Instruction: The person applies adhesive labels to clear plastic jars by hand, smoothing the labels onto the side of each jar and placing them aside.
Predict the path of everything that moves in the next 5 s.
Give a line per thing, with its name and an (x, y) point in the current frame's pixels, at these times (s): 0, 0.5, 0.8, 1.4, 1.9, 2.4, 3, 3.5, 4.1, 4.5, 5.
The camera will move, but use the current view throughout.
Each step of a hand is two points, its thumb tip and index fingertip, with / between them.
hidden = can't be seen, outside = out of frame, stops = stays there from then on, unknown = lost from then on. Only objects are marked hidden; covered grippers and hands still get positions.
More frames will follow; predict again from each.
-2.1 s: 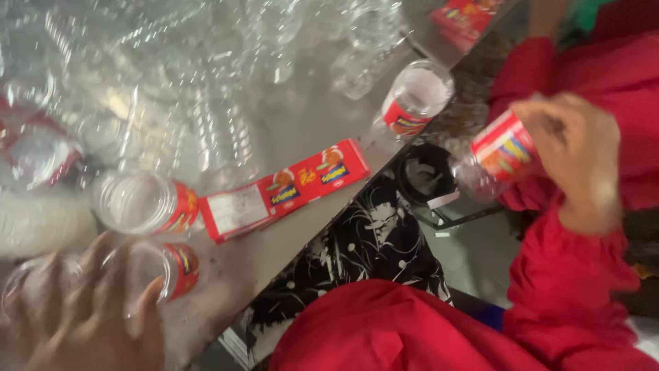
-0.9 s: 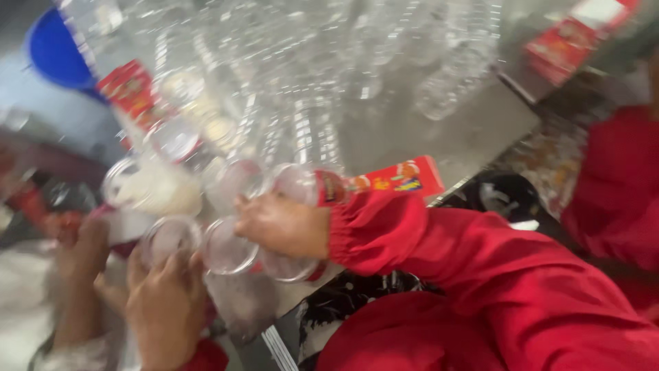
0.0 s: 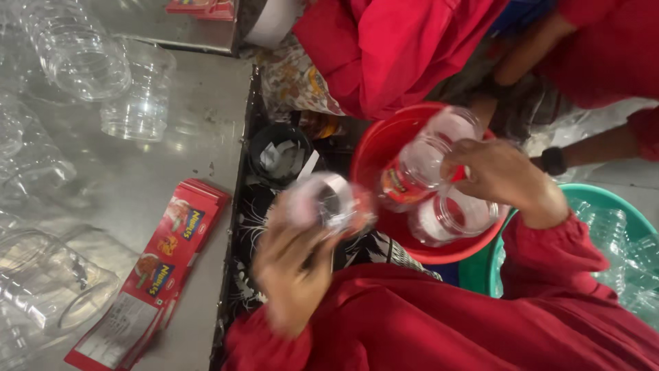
red adhesive label: hidden hidden hidden (205, 222) (180, 263) (202, 274) (251, 280) (265, 277) (250, 268) (271, 265) (252, 265)
left hand: (335, 236)/(324, 225) (270, 225)/(264, 214) (207, 265)/(189, 241) (194, 270)/(185, 256) (245, 262)/(239, 254) (204, 277)/(197, 275) (240, 280)/(221, 265) (248, 279)/(238, 261) (236, 267)/(235, 261) (253, 250)/(249, 247) (229, 256)/(226, 254)
right hand: (454, 188)/(445, 176) (399, 189)/(385, 169) (316, 217)/(299, 203) (232, 174)/(227, 170) (244, 262)/(244, 250) (240, 198)/(241, 204) (259, 272)/(270, 259) (271, 254)/(270, 253) (264, 199)/(266, 212) (268, 245)/(262, 237) (293, 154)/(311, 162)

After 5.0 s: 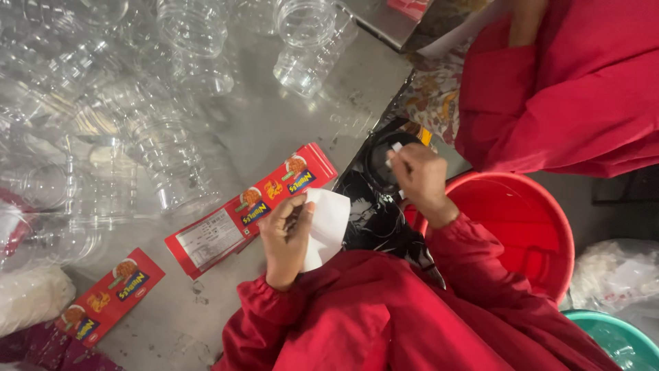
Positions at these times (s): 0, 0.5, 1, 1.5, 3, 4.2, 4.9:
red adhesive label: (324, 225) (334, 210) (400, 200) (331, 256) (338, 190) hidden hidden
clear plastic jar: (175, 165) (175, 165) (237, 191) (335, 242) (354, 185) hidden hidden
red adhesive label: hidden hidden hidden hidden hidden (247, 213) (332, 191)
left hand: (312, 206)/(308, 203) (311, 190)/(311, 181) (248, 198)/(191, 162) (316, 247)/(311, 239) (321, 233)/(308, 193) (294, 211)/(281, 202) (328, 225)/(332, 219)
right hand: (400, 154)/(409, 169) (350, 208)/(344, 202) (427, 178)/(421, 174) (332, 235)/(333, 227) (362, 241)/(383, 246) (320, 199)/(317, 191) (340, 224)/(337, 211)

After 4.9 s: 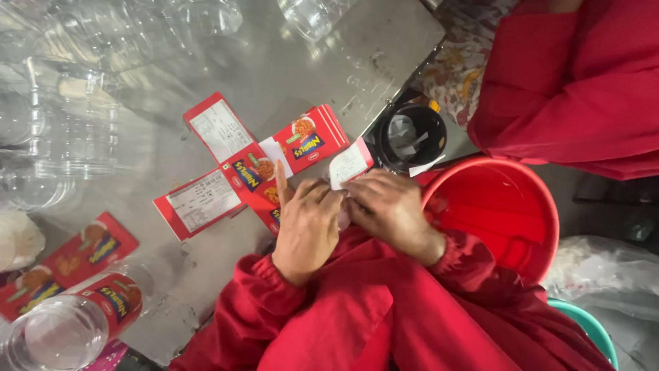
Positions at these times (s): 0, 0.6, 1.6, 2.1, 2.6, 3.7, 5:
red adhesive label: (348, 167) (342, 170) (335, 211) (335, 207) (327, 194) (418, 221) (384, 162)
clear plastic jar: hidden hidden hidden hidden hidden (397, 217) (390, 161)
left hand: (340, 204)/(345, 197) (335, 196)/(333, 197) (336, 203)/(335, 195) (328, 200)/(333, 189) (319, 176)/(317, 171) (362, 193)/(389, 175) (365, 178)/(363, 146)
right hand: (351, 204)/(350, 190) (405, 191)/(383, 167) (347, 201)/(354, 191) (341, 199)/(342, 185) (424, 125)/(422, 150) (446, 193)/(444, 185) (399, 215)/(396, 207)

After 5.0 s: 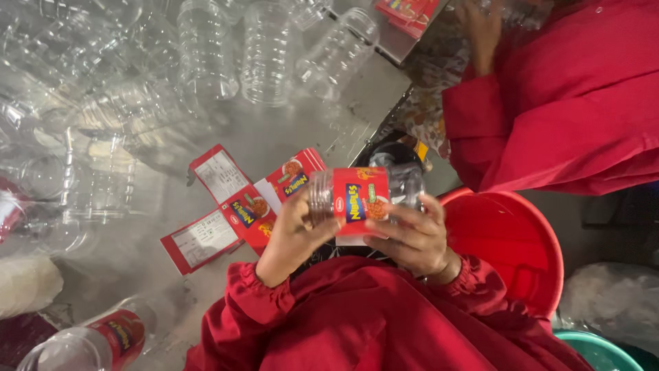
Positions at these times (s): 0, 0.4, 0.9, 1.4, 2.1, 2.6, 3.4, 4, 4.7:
red adhesive label: (360, 198) (368, 213) (471, 256) hidden hidden hidden hidden hidden hidden
clear plastic jar: (366, 196) (356, 215) (476, 257) hidden hidden hidden hidden hidden hidden
red adhesive label: (239, 201) (239, 201) (239, 201) (257, 212) (307, 234) (339, 244) (295, 257) (290, 252) (326, 226)
clear plastic jar: (338, 54) (338, 54) (338, 54) (385, 116) (326, 90) stops
left hand: (337, 213)/(334, 185) (350, 232)/(344, 207) (279, 261)/(294, 230) (290, 241)/(291, 231) (306, 248)/(305, 243) (351, 252)/(344, 230) (338, 238)/(337, 231) (326, 229)/(330, 220) (317, 219)/(314, 217)
right hand: (378, 245)/(372, 238) (373, 217)/(389, 186) (444, 208)/(461, 159) (357, 139)/(354, 123) (339, 262)/(319, 208) (352, 259)/(355, 243) (345, 231)/(349, 222) (357, 208)/(353, 204) (357, 238)/(339, 220)

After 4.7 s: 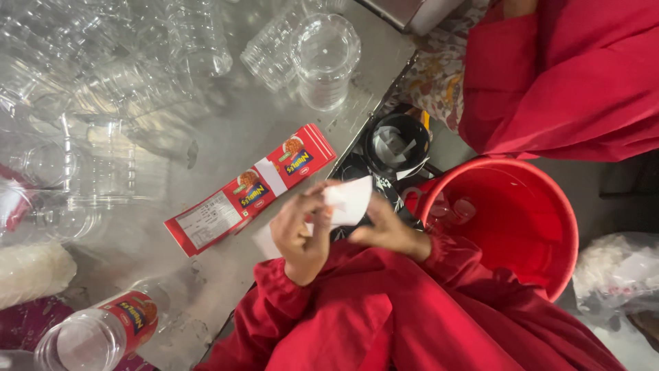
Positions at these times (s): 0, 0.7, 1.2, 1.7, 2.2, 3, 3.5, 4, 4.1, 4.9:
red adhesive label: (329, 208) (322, 209) (331, 228) (321, 213) (323, 228) (495, 240) (499, 234) (408, 241) (369, 246) (377, 189)
clear plastic jar: (324, 62) (324, 62) (324, 62) (324, 62) (324, 62) (324, 62) (356, 116) (386, 231) (385, 230) (392, 179)
left hand: (320, 202)/(316, 200) (276, 203)/(267, 207) (327, 214)/(328, 208) (310, 201)/(308, 196) (302, 199)/(304, 201) (356, 83)/(301, 25) (366, 121)/(338, 75) (371, 222)/(376, 211) (371, 234)/(377, 212) (354, 185)/(349, 161)
right hand: (362, 220)/(343, 202) (377, 188)/(371, 189) (338, 215)/(337, 201) (405, 152)/(403, 166) (373, 199)/(365, 175) (525, 232)/(528, 238) (513, 211)/(503, 203) (415, 214)/(413, 207) (382, 217)/(389, 208) (409, 218)/(414, 205)

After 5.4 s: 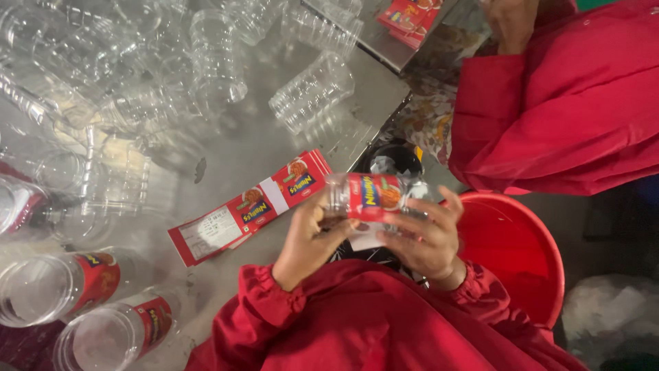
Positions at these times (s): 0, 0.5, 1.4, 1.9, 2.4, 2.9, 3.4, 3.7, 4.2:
red adhesive label: (373, 198) (386, 213) hidden hidden hidden hidden hidden hidden hidden
clear plastic jar: (379, 199) (367, 220) hidden hidden hidden hidden hidden hidden hidden
clear jar with red label: (118, 332) (118, 332) (130, 318) (401, 198) hidden hidden hidden hidden hidden
clear jar with red label: (64, 285) (64, 285) (25, 326) hidden hidden hidden hidden hidden hidden
left hand: (355, 222)/(355, 192) (391, 249)/(390, 229) (142, 282)/(134, 269) (398, 259)/(406, 240) (303, 202)/(289, 164) (294, 184)/(293, 185) (301, 190)/(294, 194) (299, 186)/(291, 192) (299, 188)/(288, 197)
right hand: (380, 237)/(380, 236) (398, 192)/(388, 172) (388, 237)/(384, 201) (427, 247)/(429, 225) (422, 227)/(422, 202) (345, 185)/(344, 174) (318, 178)/(318, 154) (309, 180)/(304, 152) (307, 185)/(304, 155)

